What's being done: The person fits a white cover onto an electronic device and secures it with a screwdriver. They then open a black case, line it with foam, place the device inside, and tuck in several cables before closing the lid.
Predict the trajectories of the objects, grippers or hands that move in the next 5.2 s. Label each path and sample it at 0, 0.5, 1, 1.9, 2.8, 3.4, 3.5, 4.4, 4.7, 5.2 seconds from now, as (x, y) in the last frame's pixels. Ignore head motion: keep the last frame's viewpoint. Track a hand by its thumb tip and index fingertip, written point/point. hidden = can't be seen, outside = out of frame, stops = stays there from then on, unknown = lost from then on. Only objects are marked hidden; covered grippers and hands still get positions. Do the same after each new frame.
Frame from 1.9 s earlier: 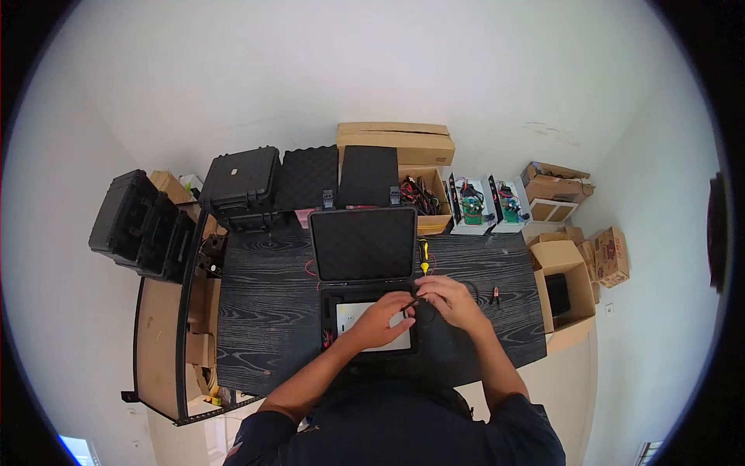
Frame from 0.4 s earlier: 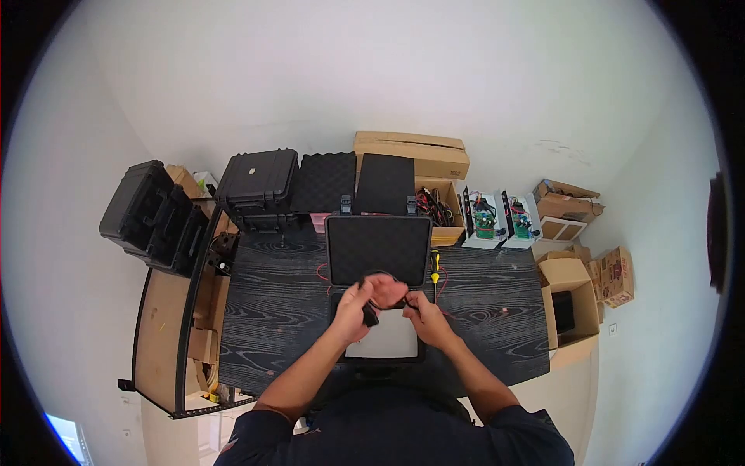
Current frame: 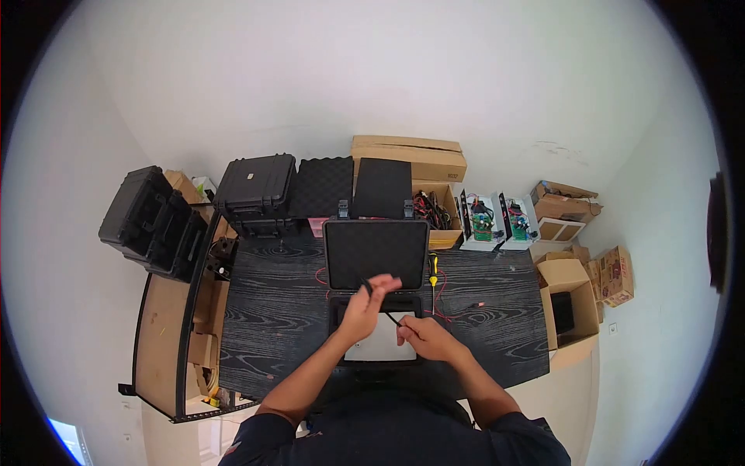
black cable with alligator clamp: (382, 305) (384, 313) (384, 310) (385, 315) (328, 307) (328, 306) (330, 307) (342, 304) (354, 303) (361, 304)
left hand: (377, 288)/(385, 278) (390, 321)/(393, 335) (393, 295)/(397, 292) (394, 309)/(394, 322) (334, 312)/(335, 300) (333, 309)/(327, 296) (335, 310)/(329, 297) (342, 316)/(337, 300) (345, 313)/(342, 302) (343, 306)/(346, 303)
right hand: (401, 332)/(403, 333) (405, 311)/(403, 306) (404, 334)/(410, 328) (391, 339)/(392, 336) (343, 303)/(337, 294) (339, 302)/(335, 296) (340, 304)/(336, 297) (350, 307)/(346, 289) (369, 310)/(362, 293) (381, 310)/(377, 299)

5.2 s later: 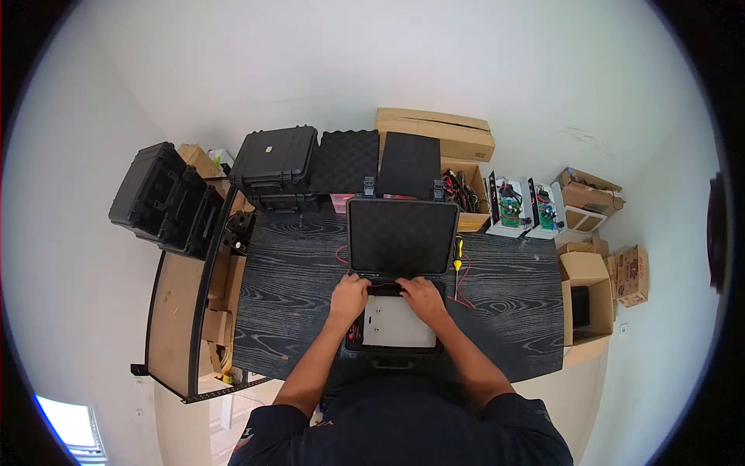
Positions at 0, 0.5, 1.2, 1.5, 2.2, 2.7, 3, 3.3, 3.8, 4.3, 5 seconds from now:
short red and black sleeved cable: hidden hidden hidden (466, 195) (481, 177) (447, 245) (419, 305) (416, 331) (390, 285) (397, 287) (401, 289)
left hand: (364, 289)/(367, 285) (370, 297)/(371, 288) (373, 304)/(373, 289) (377, 307)/(374, 288) (377, 308)/(375, 288) (386, 282)/(383, 260) (394, 287)/(400, 279) (415, 326)/(418, 322) (380, 288)/(383, 280) (375, 293)/(377, 287) (373, 294)/(378, 289)
right hand: (403, 294)/(399, 282) (406, 292)/(399, 286) (434, 257)/(431, 258) (465, 208)/(468, 206) (493, 185)/(488, 190) (495, 265)/(477, 262) (449, 309)/(436, 301) (420, 344)/(411, 325) (400, 292)/(398, 283) (422, 294)/(422, 285) (457, 254)/(455, 252)

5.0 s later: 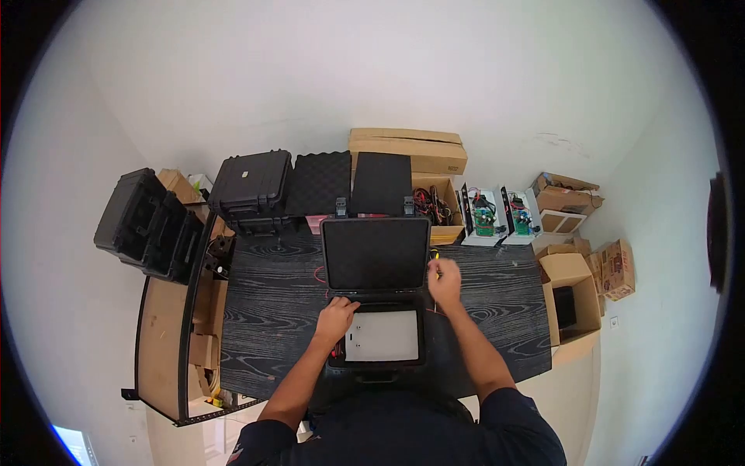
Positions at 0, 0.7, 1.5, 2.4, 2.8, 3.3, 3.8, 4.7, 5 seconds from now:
short red and black sleeved cable: hidden (434, 208) (402, 285) (378, 324) (370, 302) (375, 302) stops
left hand: (352, 311)/(357, 305) (354, 315)/(357, 307) (360, 290)/(361, 273) (364, 305)/(370, 310) (363, 296)/(362, 296) (350, 307)/(355, 299) (349, 308)/(351, 297) (355, 313)/(353, 302) (361, 321)/(351, 296)
right hand: (431, 267)/(430, 265) (441, 214)/(446, 217) (447, 283)/(440, 277) (391, 337)/(378, 307) (383, 312)/(375, 298) (391, 310)/(391, 296) (398, 309)/(399, 298) (407, 307)/(405, 303) (423, 268)/(429, 250)

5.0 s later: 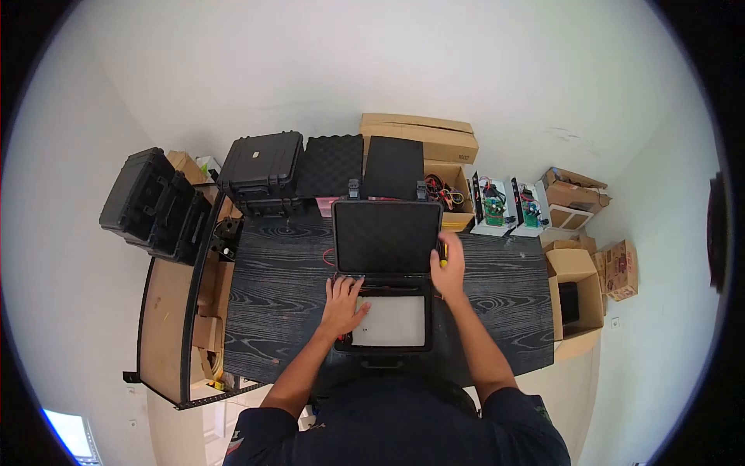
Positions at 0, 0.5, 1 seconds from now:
black hard case with foam-lined lid: (385, 275) (386, 279) (384, 309)
left hand: (369, 305)/(360, 280) (355, 312)/(340, 287) (340, 337)/(339, 316)
right hand: (434, 253)/(440, 235) (437, 244)/(455, 216) (436, 351)/(434, 326)

